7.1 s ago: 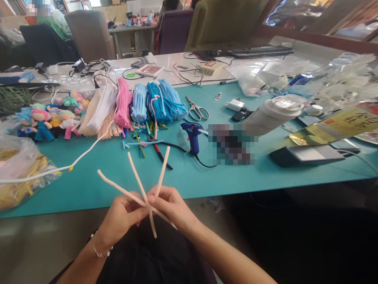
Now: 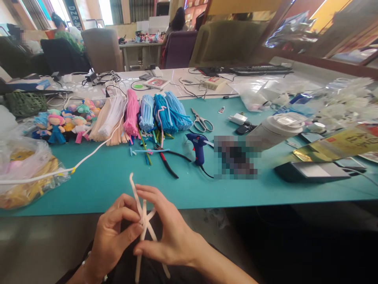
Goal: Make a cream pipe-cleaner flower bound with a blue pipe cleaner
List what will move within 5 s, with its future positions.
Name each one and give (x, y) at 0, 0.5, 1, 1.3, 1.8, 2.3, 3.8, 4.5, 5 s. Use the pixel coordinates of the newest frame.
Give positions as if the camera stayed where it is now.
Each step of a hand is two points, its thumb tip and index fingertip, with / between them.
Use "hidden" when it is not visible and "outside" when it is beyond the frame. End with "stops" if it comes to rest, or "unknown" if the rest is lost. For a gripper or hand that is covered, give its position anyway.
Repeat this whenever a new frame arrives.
cream pipe-cleaner bundle: (145, 220) (149, 220) (150, 216) (152, 213) (152, 212) stops
left hand: (141, 224)/(139, 228) (147, 221)/(144, 228) (151, 216)/(147, 215) (153, 213)/(149, 216) (156, 212)/(151, 216) (155, 209)/(149, 217) (150, 209)/(146, 210) (146, 212)/(143, 203) (141, 215)/(133, 209)
right hand: (131, 260)/(136, 193) (147, 216)/(152, 221) (150, 211)/(158, 222) (152, 207)/(159, 218) (150, 204)/(155, 215) (149, 199)/(156, 214) (133, 227)/(138, 197) (132, 227)/(140, 197) (133, 224)/(139, 203)

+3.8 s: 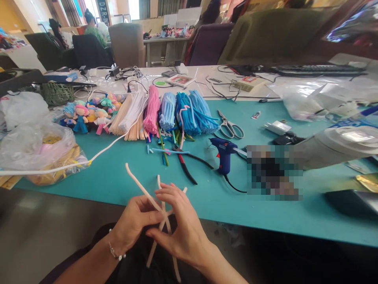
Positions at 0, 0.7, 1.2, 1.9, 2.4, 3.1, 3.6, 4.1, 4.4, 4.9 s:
cream pipe-cleaner bundle: (164, 215) (166, 213) (167, 215) (177, 225) (178, 234) (167, 230) (173, 221) (166, 213) (170, 217) (166, 210)
left hand: (167, 214)/(161, 214) (162, 217)/(159, 206) (158, 218)/(148, 210) (166, 268)/(165, 191) unknown
right hand: (146, 228)/(154, 198) (146, 229)/(157, 199) (148, 226)/(155, 205) (157, 249)/(162, 210) (161, 263)/(156, 214) (143, 249)/(151, 232) (162, 224)/(151, 220) (167, 230)/(158, 220) (168, 228)/(162, 222) (167, 223)/(161, 215)

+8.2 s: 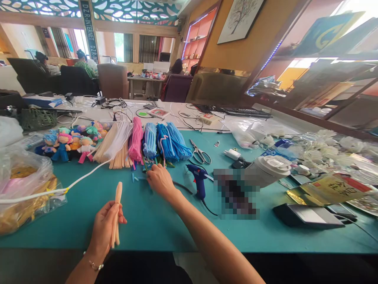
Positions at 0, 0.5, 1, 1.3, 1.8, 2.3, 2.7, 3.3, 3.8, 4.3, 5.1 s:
cream pipe-cleaner bundle: (117, 211) (118, 211) (118, 213) (119, 212) (118, 212) (134, 224) (142, 231) (142, 233) (148, 235) (148, 233) (155, 258)
light blue pipe cleaner: (142, 178) (145, 170) (145, 169) (151, 162) (159, 153) (143, 221) (149, 232) (152, 235) (155, 239) (154, 239) (164, 255)
left hand: (119, 201)/(119, 206) (121, 201)/(122, 206) (121, 200)/(121, 207) (121, 201)/(122, 207) (121, 201)/(120, 208) (138, 217)/(135, 225) (145, 227)/(142, 236) (145, 228)/(142, 240) (148, 232)/(146, 251) (146, 231)/(144, 252) (157, 254)/(152, 272)
right hand: (147, 176)/(148, 178) (150, 170)/(151, 171) (148, 170)/(149, 171) (151, 166)/(150, 169) (160, 157)/(158, 157) (153, 222)/(144, 221) (155, 230)/(151, 237) (154, 232)/(152, 243) (154, 233)/(156, 245) (154, 234)/(155, 244) (158, 245)/(157, 253)

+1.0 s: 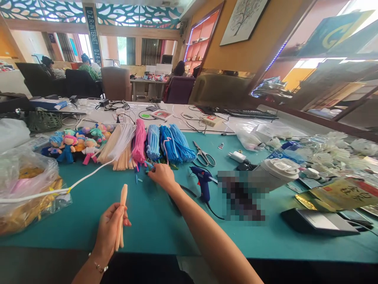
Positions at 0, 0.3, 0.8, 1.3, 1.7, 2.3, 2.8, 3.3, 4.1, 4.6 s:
cream pipe-cleaner bundle: (122, 215) (122, 214) (121, 214) (138, 226) (146, 233) (146, 235) (152, 237) (152, 236) (159, 261) (159, 260)
light blue pipe cleaner: (148, 171) (154, 164) (163, 155) (148, 223) (153, 235) (156, 237) (159, 242) (158, 242) (170, 258) (169, 235)
left hand: (125, 202)/(125, 208) (125, 203)/(125, 208) (124, 203)/(124, 209) (141, 220)/(139, 227) (149, 229)/(146, 238) (149, 230)/(145, 243) (152, 235)/(150, 254) (150, 233)/(148, 255) (162, 257)/(156, 276) (164, 257)/(157, 272)
right hand: (151, 172)/(151, 173) (154, 168)/(153, 170) (163, 159)/(161, 159) (157, 224)/(148, 223) (159, 232)/(154, 240) (158, 235)/(156, 245) (158, 235)/(160, 248) (158, 236)/(159, 247) (162, 248)/(161, 256) (167, 234)/(162, 230)

